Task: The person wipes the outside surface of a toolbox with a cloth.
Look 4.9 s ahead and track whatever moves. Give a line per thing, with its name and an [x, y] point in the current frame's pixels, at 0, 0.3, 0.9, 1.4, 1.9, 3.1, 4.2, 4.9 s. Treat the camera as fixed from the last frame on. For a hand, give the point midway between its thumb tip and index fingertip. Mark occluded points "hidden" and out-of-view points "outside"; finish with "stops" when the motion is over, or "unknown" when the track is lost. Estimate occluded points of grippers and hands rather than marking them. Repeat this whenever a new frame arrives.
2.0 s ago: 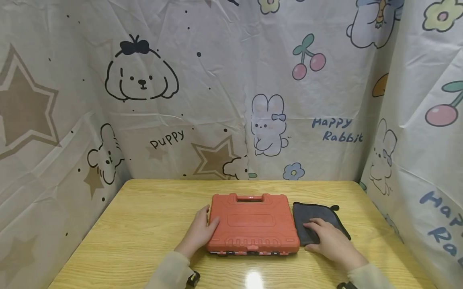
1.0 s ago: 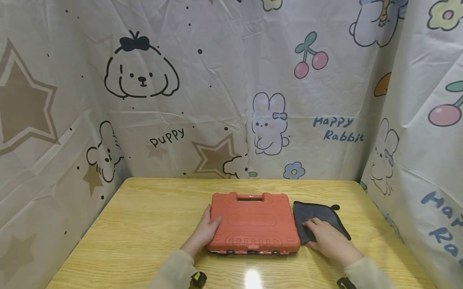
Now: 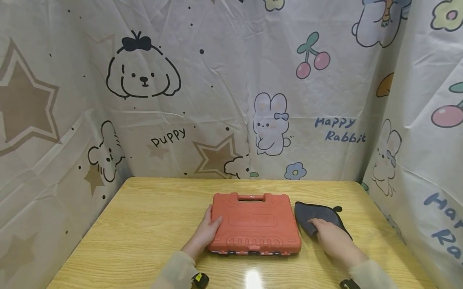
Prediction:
dark gray cloth: [320, 219] [317, 216] [305, 210] [296, 207] [292, 202] [287, 213] [289, 226] [288, 220]
right hand: [304, 223] [307, 217] [299, 201] [289, 199] [282, 201] [278, 218] [280, 235] [275, 226]

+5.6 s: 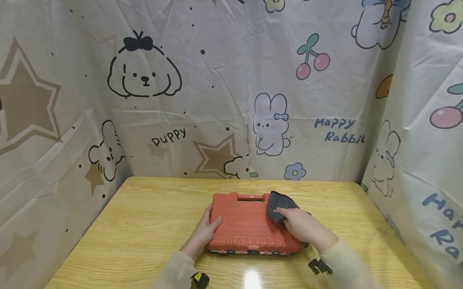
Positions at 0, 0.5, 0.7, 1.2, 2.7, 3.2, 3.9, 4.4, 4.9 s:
dark gray cloth: [284, 210] [281, 203] [280, 200] [280, 201] [278, 231] [276, 228] [271, 213] [270, 210] [267, 219]
right hand: [271, 213] [268, 206] [267, 202] [267, 205] [262, 244] [258, 237] [255, 219] [252, 217] [252, 228]

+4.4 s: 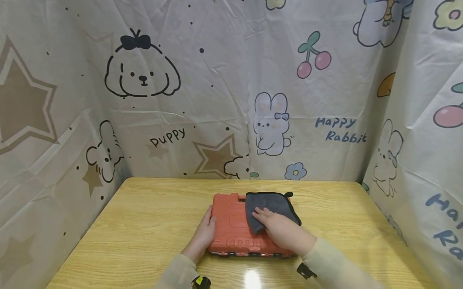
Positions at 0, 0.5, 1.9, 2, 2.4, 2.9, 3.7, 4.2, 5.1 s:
dark gray cloth: [271, 211] [268, 220] [266, 232] [266, 230] [261, 222] [258, 214] [255, 210] [252, 224] [250, 235]
right hand: [253, 218] [253, 229] [250, 243] [248, 241] [243, 230] [241, 219] [236, 217] [235, 234] [232, 248]

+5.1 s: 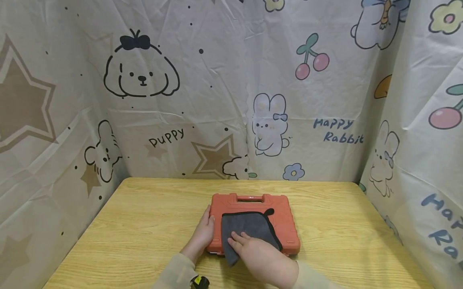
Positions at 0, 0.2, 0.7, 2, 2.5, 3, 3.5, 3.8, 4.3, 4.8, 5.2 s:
dark gray cloth: [248, 234] [248, 233] [245, 226] [240, 207] [235, 203] [234, 204] [234, 211] [235, 217] [236, 225] [237, 232] [238, 234]
right hand: [230, 247] [230, 244] [230, 233] [222, 209] [216, 206] [215, 208] [216, 219] [217, 228] [218, 238] [220, 246] [220, 250]

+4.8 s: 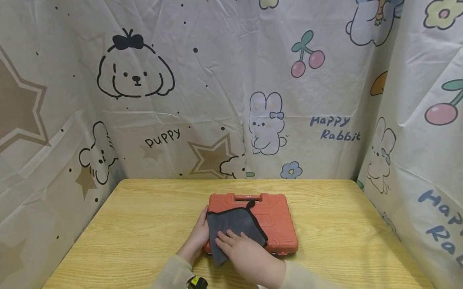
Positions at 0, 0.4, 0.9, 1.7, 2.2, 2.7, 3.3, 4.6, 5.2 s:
dark gray cloth: [234, 232] [235, 234] [236, 237] [234, 232] [233, 229] [243, 212] [245, 183] [224, 191] [226, 191]
right hand: [217, 246] [217, 250] [220, 248] [228, 237] [230, 230] [239, 198] [239, 166] [214, 191] [223, 193]

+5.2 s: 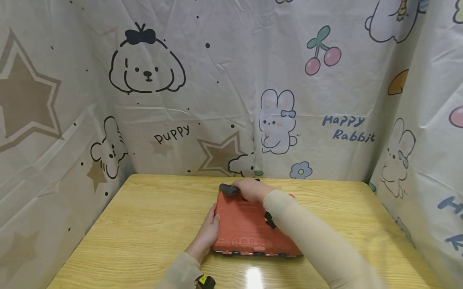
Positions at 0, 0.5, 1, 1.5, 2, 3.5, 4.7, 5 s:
dark gray cloth: [234, 189] [243, 190] [254, 192] [265, 189] [275, 190] [297, 196] [316, 223] [319, 228]
right hand: [231, 191] [241, 192] [251, 191] [262, 189] [273, 189] [290, 196] [298, 222] [301, 228]

